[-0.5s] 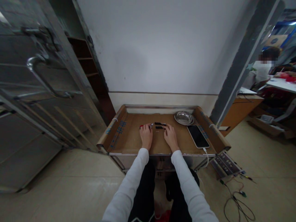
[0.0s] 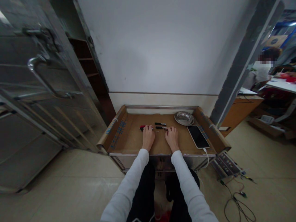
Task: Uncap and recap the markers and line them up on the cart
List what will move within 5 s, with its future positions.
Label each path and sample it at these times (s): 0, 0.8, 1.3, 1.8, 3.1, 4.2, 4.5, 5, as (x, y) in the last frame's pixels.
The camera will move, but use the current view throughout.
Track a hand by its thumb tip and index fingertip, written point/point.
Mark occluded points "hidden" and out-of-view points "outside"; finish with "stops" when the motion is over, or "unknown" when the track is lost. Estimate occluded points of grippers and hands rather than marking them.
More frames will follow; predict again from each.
black-capped marker: (161, 128) (162, 128) (163, 128) (163, 128) (147, 131) stops
left hand: (152, 132)/(153, 129) (161, 132)/(163, 130) (161, 132)/(163, 126) (161, 131)/(162, 130) (157, 128)/(158, 127) (160, 129)/(161, 129) (160, 129)/(161, 129) (160, 130)/(162, 124)

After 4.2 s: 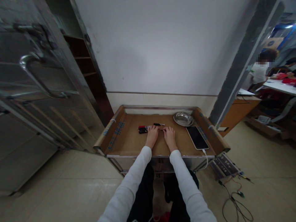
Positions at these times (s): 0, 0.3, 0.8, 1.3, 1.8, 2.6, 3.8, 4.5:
black-capped marker: (159, 125) (159, 125) (160, 125) (162, 131) (160, 128) (147, 131) (145, 134) (145, 134)
left hand: (158, 130)/(159, 129) (159, 130)/(160, 129) (159, 131)/(161, 125) (161, 133)/(162, 131) (158, 131)/(159, 128) (149, 133)/(148, 130) (159, 135)/(163, 132) (157, 140)/(160, 137)
right hand: (165, 130)/(163, 130) (165, 130)/(163, 130) (165, 130)/(164, 130) (167, 128)/(166, 127) (167, 128)/(165, 127) (163, 134)/(163, 129) (163, 135)/(163, 130) (163, 138)/(162, 132)

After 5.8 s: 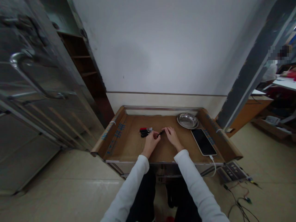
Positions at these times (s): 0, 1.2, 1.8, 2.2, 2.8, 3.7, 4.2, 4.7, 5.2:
black-capped marker: (145, 136) (145, 136) (145, 136) (145, 136) (145, 136) (145, 136) (148, 134) (159, 136) (162, 131)
black-capped marker: (161, 133) (158, 127) (160, 129) (161, 131) (163, 131) (163, 130) stops
left hand: (159, 136)/(159, 135) (152, 124)/(152, 122) (156, 129)/(159, 127) (160, 133)/(161, 132) (160, 133)/(161, 133) (159, 134)/(160, 132) (147, 137)/(146, 133) (157, 137)/(157, 134) (161, 129)/(161, 125)
right hand: (166, 128)/(162, 130) (163, 132)/(162, 131) (164, 131)/(162, 130) (163, 133)/(161, 132) (163, 134)/(161, 132) (169, 133)/(167, 132) (169, 135)/(166, 134) (165, 137)/(162, 134) (164, 136)/(164, 134)

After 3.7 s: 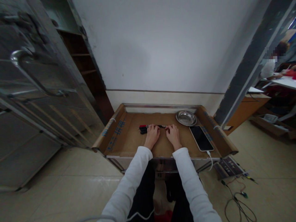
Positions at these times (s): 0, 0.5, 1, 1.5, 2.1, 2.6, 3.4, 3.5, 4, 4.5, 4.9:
black-capped marker: (144, 133) (148, 130) (158, 132) (160, 127) (161, 129) (163, 129) (163, 131) (163, 130) (164, 129) (162, 129) (161, 129)
left hand: (158, 130)/(159, 129) (147, 133)/(146, 129) (156, 134)/(156, 130) (160, 125)/(160, 122) (157, 129)/(158, 127) (161, 135)/(163, 133) (161, 133)/(162, 132) (160, 133)/(161, 133) (160, 132)/(159, 132) (152, 130)/(152, 127) (150, 131)/(148, 128)
right hand: (168, 130)/(166, 129) (168, 132)/(165, 131) (164, 134)/(161, 131) (163, 132)/(163, 131) (167, 129)/(165, 128) (167, 130)/(164, 128) (167, 132)/(163, 130) (166, 134)/(163, 131) (167, 130)/(165, 129) (170, 131)/(165, 130) (170, 132)/(166, 130)

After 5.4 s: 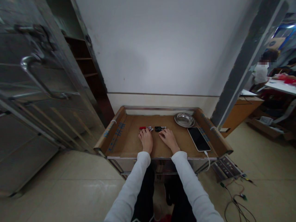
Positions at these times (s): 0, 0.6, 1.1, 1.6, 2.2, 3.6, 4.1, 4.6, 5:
black-capped marker: (144, 130) (144, 130) (144, 130) (144, 130) (144, 130) (144, 130) (144, 130) (144, 130) (151, 132)
left hand: (149, 131)/(148, 130) (158, 132)/(158, 129) (159, 132)/(157, 127) (154, 130)/(152, 126) (154, 129)/(152, 126) (158, 133)/(160, 133) (158, 134)/(159, 134) (156, 132)/(157, 132) (148, 133)/(147, 130)
right hand: (160, 135)/(159, 134) (164, 134)/(161, 132) (161, 135)/(160, 134) (162, 134)/(161, 133) (163, 132)/(162, 132) (164, 135)/(160, 133) (167, 135)/(163, 135) (167, 135)/(162, 133) (164, 137)/(158, 133)

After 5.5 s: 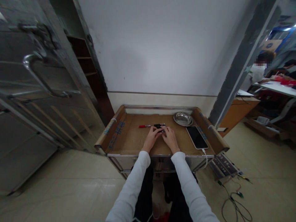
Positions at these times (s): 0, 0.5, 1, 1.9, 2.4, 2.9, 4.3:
left hand: (160, 133)/(161, 129) (158, 131)/(156, 127) (155, 129)/(152, 128) (157, 132)/(157, 131) (159, 136)/(160, 135) (157, 134)/(158, 133) (155, 131)/(156, 130)
right hand: (163, 133)/(161, 127) (162, 135)/(159, 133) (164, 132)/(162, 131) (163, 135)/(161, 131) (168, 135)/(165, 129) (166, 133)/(162, 129) (166, 134)/(163, 133)

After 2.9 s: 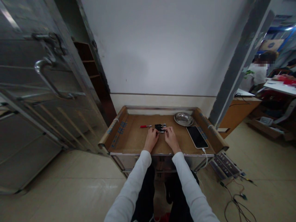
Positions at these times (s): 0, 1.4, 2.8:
red-capped marker: (146, 126) (146, 126) (156, 130)
left hand: (158, 134)/(159, 133) (156, 131)/(157, 130) (151, 127)/(150, 125)

